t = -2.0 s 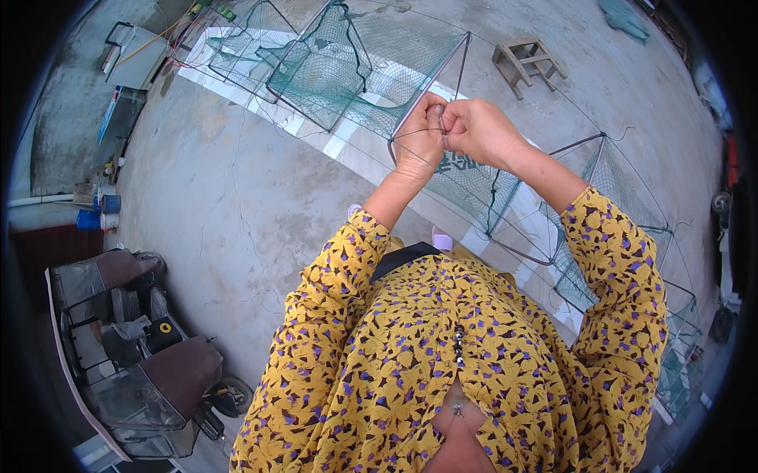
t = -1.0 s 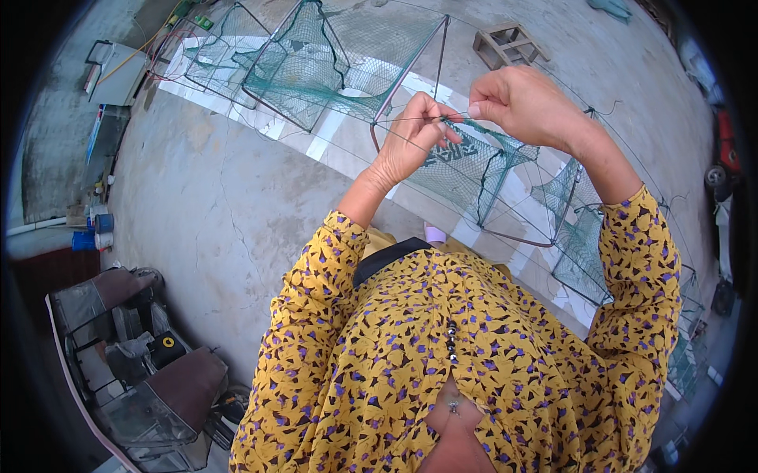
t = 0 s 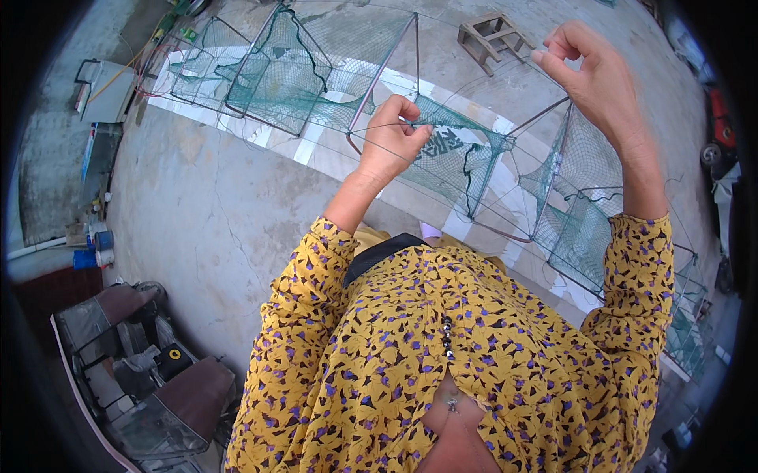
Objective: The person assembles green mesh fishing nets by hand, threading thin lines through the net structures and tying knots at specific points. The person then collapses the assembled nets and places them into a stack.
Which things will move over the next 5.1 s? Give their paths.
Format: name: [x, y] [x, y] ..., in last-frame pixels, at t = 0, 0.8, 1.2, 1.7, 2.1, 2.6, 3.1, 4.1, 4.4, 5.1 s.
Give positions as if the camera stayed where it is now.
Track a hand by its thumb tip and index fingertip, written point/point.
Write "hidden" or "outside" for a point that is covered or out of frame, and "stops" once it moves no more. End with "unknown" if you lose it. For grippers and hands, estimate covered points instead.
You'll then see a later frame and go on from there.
green mesh fishing net: [431, 147] [421, 149] [416, 150] [420, 143] [421, 135] [431, 136] [433, 133] [438, 140] [441, 143] [453, 138]
thin green twine: [491, 78] [427, 120] [423, 118] [417, 99] [421, 95] [432, 101] [430, 100] [434, 104] [439, 101] [442, 64]
left hand: [424, 126]/[415, 116] [420, 118]/[421, 121] [421, 118]/[421, 122] [415, 102]/[416, 108] [414, 101]/[418, 103] [426, 101]/[430, 102] [428, 109]/[427, 108] [437, 115]/[434, 116] [438, 116]/[434, 115] [456, 140]/[435, 114]
right hand: [545, 55]/[562, 58] [435, 120]/[435, 118] [436, 117]/[436, 115] [427, 108]/[433, 107] [421, 79]/[426, 91] [441, 99]/[443, 102] [435, 100]/[443, 93] [439, 104]/[452, 114] [435, 95]/[446, 103] outside/[424, 8]

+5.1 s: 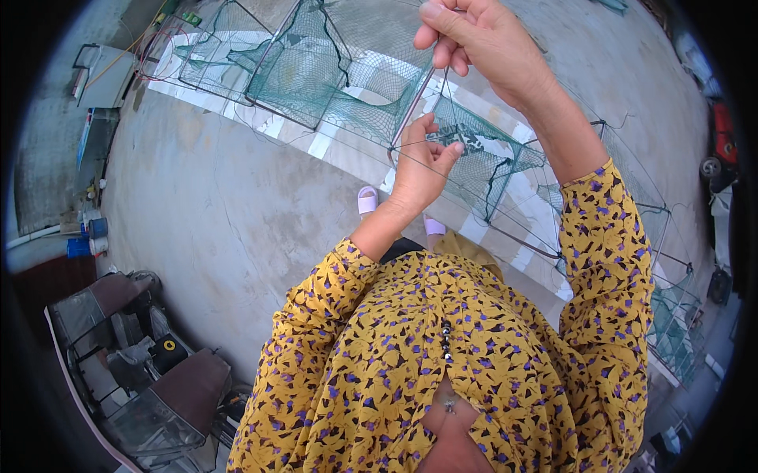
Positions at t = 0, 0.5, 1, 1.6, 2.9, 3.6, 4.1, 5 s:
green mesh fishing net: [459, 160] [459, 160] [493, 168] [489, 180] [472, 181] [489, 176] [494, 177] [502, 181]
thin green twine: [443, 80] [466, 87] [465, 64] [449, 66] [491, 69] [470, 87] [478, 90] [469, 16]
left hand: [457, 151]/[437, 125] [435, 104]/[450, 92] [461, 55]/[472, 58] [440, 46]/[435, 44] [453, 76]/[453, 77] [451, 72]/[470, 71] [458, 72]/[475, 71] [493, 65]/[490, 61]
right hand: [427, 9]/[426, 23] [479, 95]/[486, 102] [469, 69]/[460, 78] [469, 92]/[459, 89] [533, 38]/[512, 40] [474, 107]/[476, 105] [481, 110]/[480, 103] outside

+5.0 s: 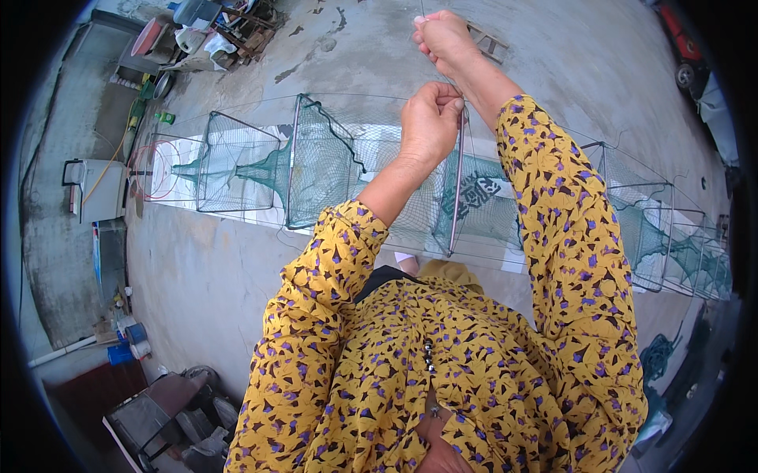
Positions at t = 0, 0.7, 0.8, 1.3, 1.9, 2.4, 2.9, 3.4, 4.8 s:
green mesh fishing net: [462, 189] [436, 190] [442, 187] [450, 172] [445, 183] [472, 191] [422, 202] [644, 249] [644, 249]
thin green twine: [438, 59] [444, 115] [443, 119] [445, 107] [436, 85] [466, 57] [433, 60] hidden hidden
left hand: [455, 99]/[454, 95] [417, 104]/[419, 103] [419, 101]/[423, 100] [425, 84]/[430, 85] [429, 97]/[429, 96] [467, 100]/[467, 94] [419, 104]/[419, 94] [403, 219]/[411, 199] [292, 257]/[304, 253]
right hand: [415, 16]/[421, 20] [457, 98]/[461, 93] [454, 121]/[459, 118] [444, 118]/[445, 109] [440, 44]/[439, 53] [448, 16]/[447, 21] [430, 11]/[433, 16] [359, 104]/[353, 50] [354, 255]/[356, 251]

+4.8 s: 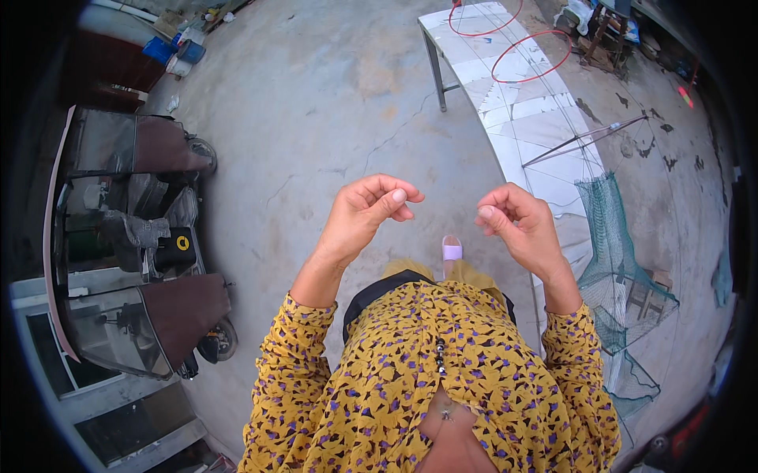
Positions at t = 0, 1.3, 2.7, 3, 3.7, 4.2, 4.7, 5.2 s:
dark green tether cord: hidden [519, 131] [500, 149] [496, 151] [489, 133] [497, 137] [496, 141] [504, 139]
left hand: [405, 193]/[412, 196] [495, 117]/[499, 117] [496, 124]/[499, 126] [491, 129]/[490, 132] [477, 139]/[475, 141] [485, 131]/[482, 129] [494, 128]/[488, 133] [496, 135]/[494, 138]
right hand: [482, 212]/[482, 210] [514, 141]/[510, 136] [501, 167]/[494, 170] [498, 176]/[492, 180] [506, 152]/[503, 151] [507, 138]/[500, 141] [496, 148]/[493, 150] [509, 144]/[504, 145]

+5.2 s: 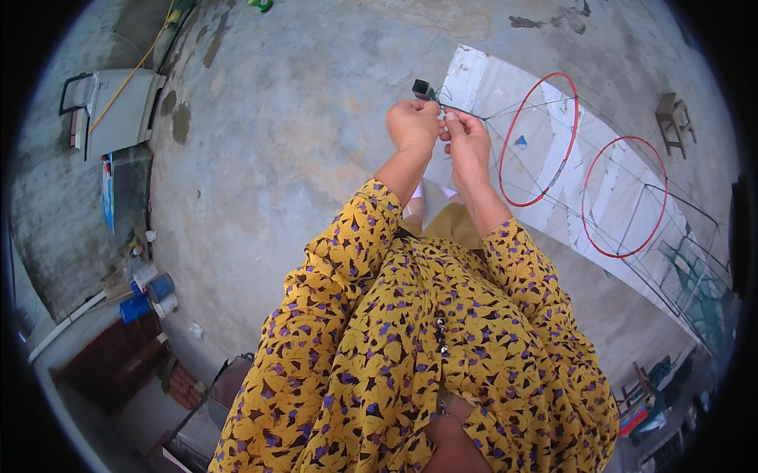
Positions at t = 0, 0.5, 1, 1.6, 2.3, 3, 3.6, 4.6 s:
dark green tether cord: [442, 110] [439, 116] [439, 118] [427, 118] [423, 119] [420, 106] [433, 108] [427, 113]
left hand: [432, 105]/[432, 109] [430, 109]/[430, 116] [426, 115]/[428, 117] [417, 113]/[416, 116] [413, 114]/[404, 113] [405, 107]/[396, 105] [427, 105]/[419, 109] [410, 108]/[407, 107]
right hand: [448, 115]/[445, 115] [443, 110]/[442, 114] [447, 112]/[441, 114] [437, 114]/[434, 116] [434, 113]/[431, 115] [431, 107]/[428, 108] [441, 105]/[438, 108] [438, 109]/[435, 110]

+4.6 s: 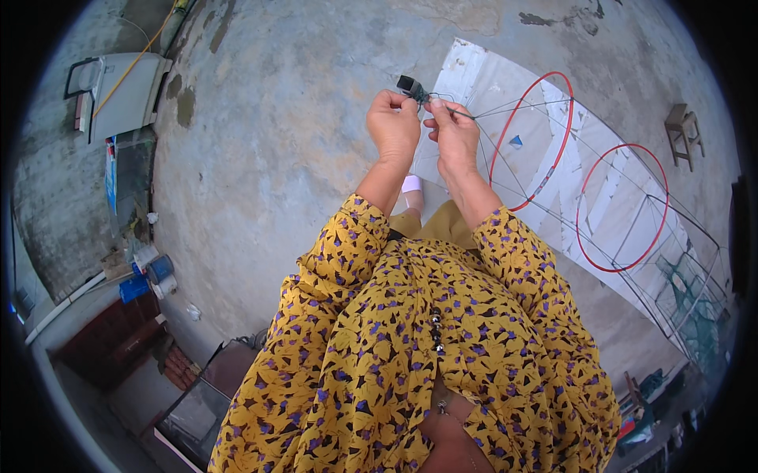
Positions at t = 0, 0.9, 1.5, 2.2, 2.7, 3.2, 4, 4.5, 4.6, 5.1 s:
dark green tether cord: [425, 104] [425, 110] [414, 102] [409, 105] [417, 110] [403, 106] [404, 111] [412, 112] [413, 110] [413, 117]
left hand: [408, 99]/[406, 99] [368, 88]/[376, 89] [404, 94]/[410, 99] [395, 100]/[406, 97] [408, 110]/[423, 109] [388, 98]/[399, 100] [388, 109]/[382, 110] [402, 105]/[409, 102] [405, 106]/[411, 105] [402, 150]/[409, 157]
right hand: [436, 100]/[433, 102] [451, 94]/[447, 97] [422, 91]/[421, 94] [417, 96]/[417, 99] [426, 101]/[425, 104] [410, 99]/[410, 101] [413, 101]/[413, 104] [422, 98]/[420, 103] [422, 97]/[421, 101] [445, 98]/[443, 101]

